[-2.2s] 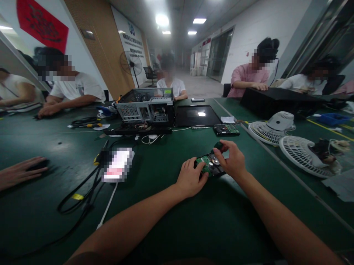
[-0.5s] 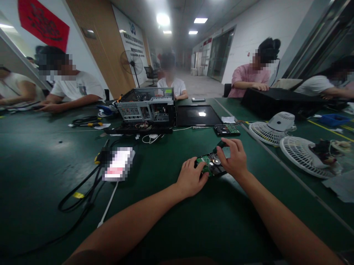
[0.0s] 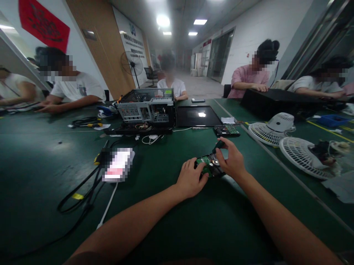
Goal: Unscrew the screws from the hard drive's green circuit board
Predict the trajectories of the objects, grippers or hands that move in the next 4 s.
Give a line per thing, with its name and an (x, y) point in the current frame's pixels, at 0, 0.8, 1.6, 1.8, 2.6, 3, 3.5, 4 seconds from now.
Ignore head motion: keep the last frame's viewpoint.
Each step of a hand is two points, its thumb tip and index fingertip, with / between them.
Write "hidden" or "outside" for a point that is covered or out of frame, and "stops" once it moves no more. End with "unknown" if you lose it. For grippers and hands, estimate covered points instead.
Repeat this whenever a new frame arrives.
left hand: (207, 174)/(206, 164) (207, 174)/(206, 164) (207, 174)/(206, 164) (207, 174)/(206, 164) (208, 174)/(206, 164) (209, 176)/(206, 164) (210, 177)/(206, 163) (212, 181)/(207, 163)

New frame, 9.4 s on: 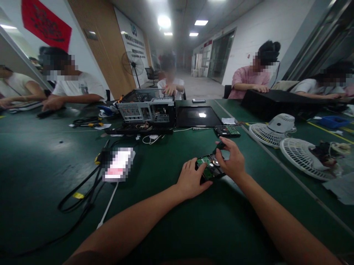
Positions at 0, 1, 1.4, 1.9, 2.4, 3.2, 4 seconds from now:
hard drive with green circuit board: (210, 166) (209, 164) (207, 164) (204, 163) (205, 162) (204, 167) (202, 168)
green-handled screwdriver: (219, 147) (219, 149) (239, 143) (232, 151) (232, 150) (231, 150) (224, 149)
left hand: (211, 182)/(207, 163) (209, 178)/(204, 160) (199, 171)/(201, 158) (201, 167)/(199, 155) (216, 175)/(204, 154) (208, 182)/(205, 159) (209, 182)/(206, 159)
right hand: (217, 150)/(221, 139) (215, 152)/(221, 141) (235, 143)/(237, 133) (230, 151)/(230, 149) (231, 149)/(231, 149) (232, 149)/(233, 150) (224, 150)/(225, 150)

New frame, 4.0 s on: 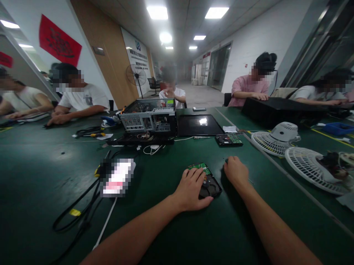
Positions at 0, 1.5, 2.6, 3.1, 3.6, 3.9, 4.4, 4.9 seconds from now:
green-handled screwdriver: (227, 161) (218, 165) (223, 157) (221, 158) stops
right hand: (226, 162)/(228, 162) (213, 163)/(214, 164) (219, 158)/(225, 149) (218, 159)/(223, 149) (217, 159)/(223, 146) (216, 160)/(223, 146) (217, 159)/(224, 149) (217, 161)/(222, 151)

